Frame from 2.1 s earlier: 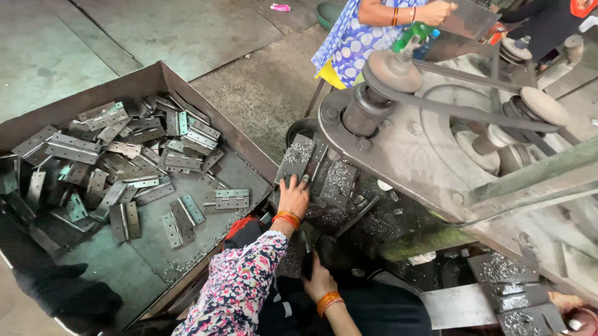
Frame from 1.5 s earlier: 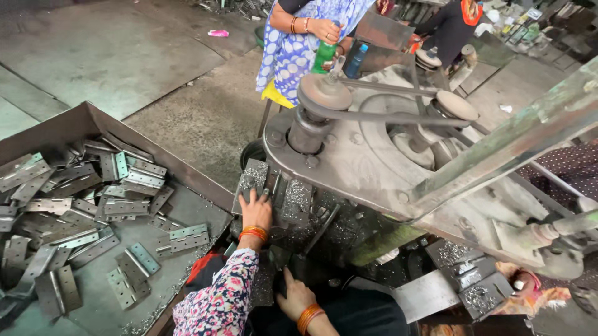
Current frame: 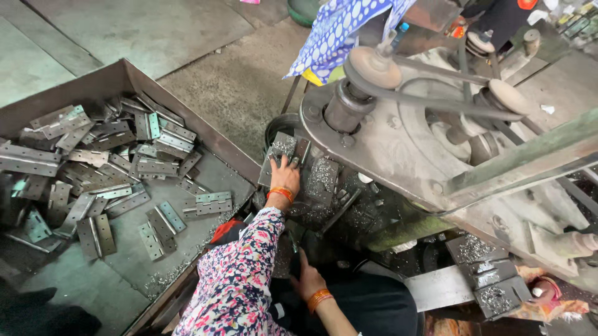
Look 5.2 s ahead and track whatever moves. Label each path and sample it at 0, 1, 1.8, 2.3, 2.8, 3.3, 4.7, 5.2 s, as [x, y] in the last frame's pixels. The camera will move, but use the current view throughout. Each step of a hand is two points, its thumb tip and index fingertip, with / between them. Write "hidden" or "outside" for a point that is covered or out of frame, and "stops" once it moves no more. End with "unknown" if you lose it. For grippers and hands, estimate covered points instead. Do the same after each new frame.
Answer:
bent metal lever with black grip: [294, 248] [301, 230] [297, 205] [296, 247] [293, 251] [297, 243] [295, 243] [293, 248]
steel butt hinge with pin: [300, 156] [288, 199] [295, 188] [294, 179] [294, 177] [293, 172] [296, 155] [298, 153]
left hand: [296, 175]/[296, 169] [290, 206]/[291, 195] [293, 208]/[292, 194] [291, 196]/[290, 188] [291, 195]/[290, 188] [290, 185]/[290, 180] [294, 174]/[293, 171] [298, 173]/[297, 169]
right hand: [291, 279]/[303, 246] [305, 238]/[316, 219] [304, 216]/[306, 198] [292, 276]/[305, 250] [289, 278]/[302, 249] [294, 271]/[305, 244] [292, 272]/[302, 246] [289, 273]/[303, 248]

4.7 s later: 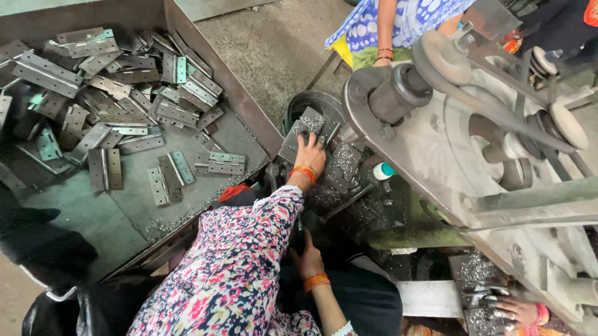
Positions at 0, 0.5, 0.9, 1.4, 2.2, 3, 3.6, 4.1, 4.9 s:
steel butt hinge with pin: [226, 163] [226, 163] [226, 163] [231, 167] [323, 168] [323, 160] [325, 146] stops
left hand: [320, 158]/[318, 154] [325, 158]/[324, 154] [289, 157]/[292, 141] [224, 166]/[228, 158] [308, 193]/[320, 180] [313, 175]/[314, 169] [316, 172]/[316, 163] [315, 165]/[316, 158] [317, 164]/[319, 157]

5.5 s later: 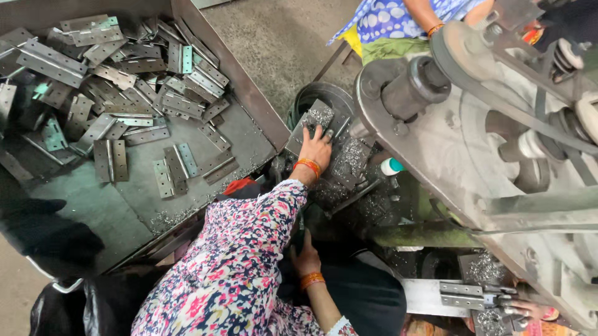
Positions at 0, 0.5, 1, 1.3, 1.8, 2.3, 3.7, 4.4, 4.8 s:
bent metal lever with black grip: [301, 224] [310, 213] [308, 215] [307, 218] [306, 222] [305, 227] [305, 224] [308, 217] [303, 227]
steel butt hinge with pin: [337, 131] [322, 167] [324, 178] [339, 178] [327, 166] [328, 155] [332, 145] [334, 133] [338, 130]
left hand: [328, 152]/[329, 147] [308, 189]/[310, 179] [316, 188]/[320, 178] [317, 167]/[317, 163] [315, 177]/[320, 162] [319, 170]/[317, 163] [322, 162]/[322, 156] [323, 153]/[323, 146] [325, 151]/[324, 146]
right hand: [292, 248]/[309, 229] [306, 239]/[322, 217] [303, 238]/[317, 220] [345, 198]/[355, 185] [329, 192]/[329, 175] [298, 250]/[316, 228] [292, 249]/[311, 227] [301, 241]/[318, 220] [292, 247]/[310, 227]

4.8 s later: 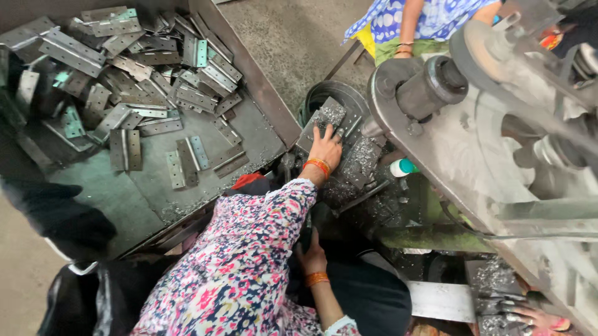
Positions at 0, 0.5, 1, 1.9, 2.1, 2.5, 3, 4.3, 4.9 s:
bent metal lever with black grip: [308, 223] [315, 205] [312, 202] [319, 210] [317, 207] [309, 218] [310, 215] [308, 212] [315, 207]
steel butt hinge with pin: [181, 168] [181, 168] [175, 161] [336, 160] [337, 142] [337, 138] [343, 129] [349, 119] [328, 164]
left hand: [333, 148]/[333, 143] [238, 154]/[230, 138] [185, 168]/[159, 156] [326, 181]/[333, 167] [325, 166]/[324, 160] [326, 158]/[326, 154] [331, 150]/[332, 145] [337, 141]/[338, 136] [311, 186]/[313, 177]
right hand: [297, 242]/[315, 224] [312, 233]/[327, 213] [310, 232]/[325, 212] [311, 232]/[327, 211] [310, 233]/[327, 210] [298, 239]/[316, 218] [300, 236]/[319, 216] [298, 233]/[316, 215] [309, 229]/[324, 209]

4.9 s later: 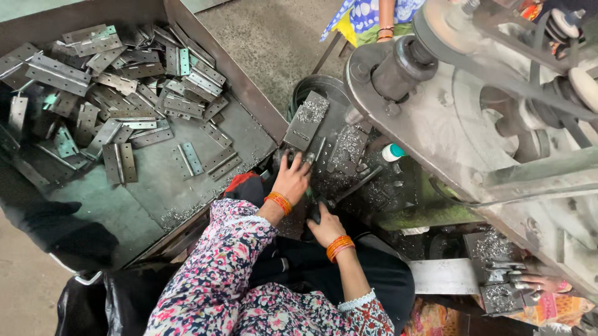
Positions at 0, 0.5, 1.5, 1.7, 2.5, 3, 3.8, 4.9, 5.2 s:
bent metal lever with black grip: [311, 199] [319, 193] [314, 196] [305, 212] [312, 201] [308, 207] [314, 198] [308, 211] [309, 194]
steel butt hinge with pin: [316, 155] [316, 157] [322, 136] [321, 136] [327, 126] [328, 124] [331, 121] [333, 113] [335, 120]
left hand: [305, 179]/[306, 170] [314, 167]/[317, 155] [317, 153]/[316, 147] [316, 154]/[316, 146] [319, 143]/[318, 139] [320, 143]/[320, 138] [323, 139]/[323, 134] [325, 135]/[326, 129] [282, 146]/[283, 131]
right hand: [308, 221]/[322, 201] [327, 198]/[343, 183] [310, 221]/[326, 197] [296, 235]/[314, 212] [305, 226]/[320, 201] [302, 230]/[319, 208] [311, 223]/[325, 200] [300, 233]/[316, 211] [310, 225]/[323, 203]

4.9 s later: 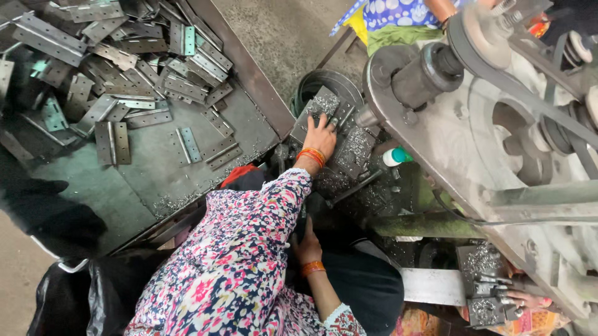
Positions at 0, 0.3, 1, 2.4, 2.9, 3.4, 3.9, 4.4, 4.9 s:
bent metal lever with black grip: [303, 213] [306, 197] [308, 199] [306, 211] [308, 204] [310, 199] [306, 206] [301, 211] [302, 211]
steel butt hinge with pin: [222, 153] [222, 153] [228, 139] [334, 132] [336, 128] [335, 127] [338, 126] [337, 122] [343, 121]
left hand: [331, 138]/[331, 133] [285, 145]/[288, 130] [226, 144]/[219, 128] [327, 152]/[325, 147] [326, 152]/[324, 145] [321, 149]/[321, 146] [323, 143]/[323, 139] [325, 144]/[326, 139] [332, 136]/[332, 130]
right hand: [293, 235]/[311, 215] [304, 229]/[319, 208] [303, 228]/[318, 206] [296, 233]/[314, 211] [301, 228]/[317, 207] [306, 223]/[321, 204] [299, 228]/[315, 207] [292, 235]/[310, 214] [293, 231]/[310, 212]

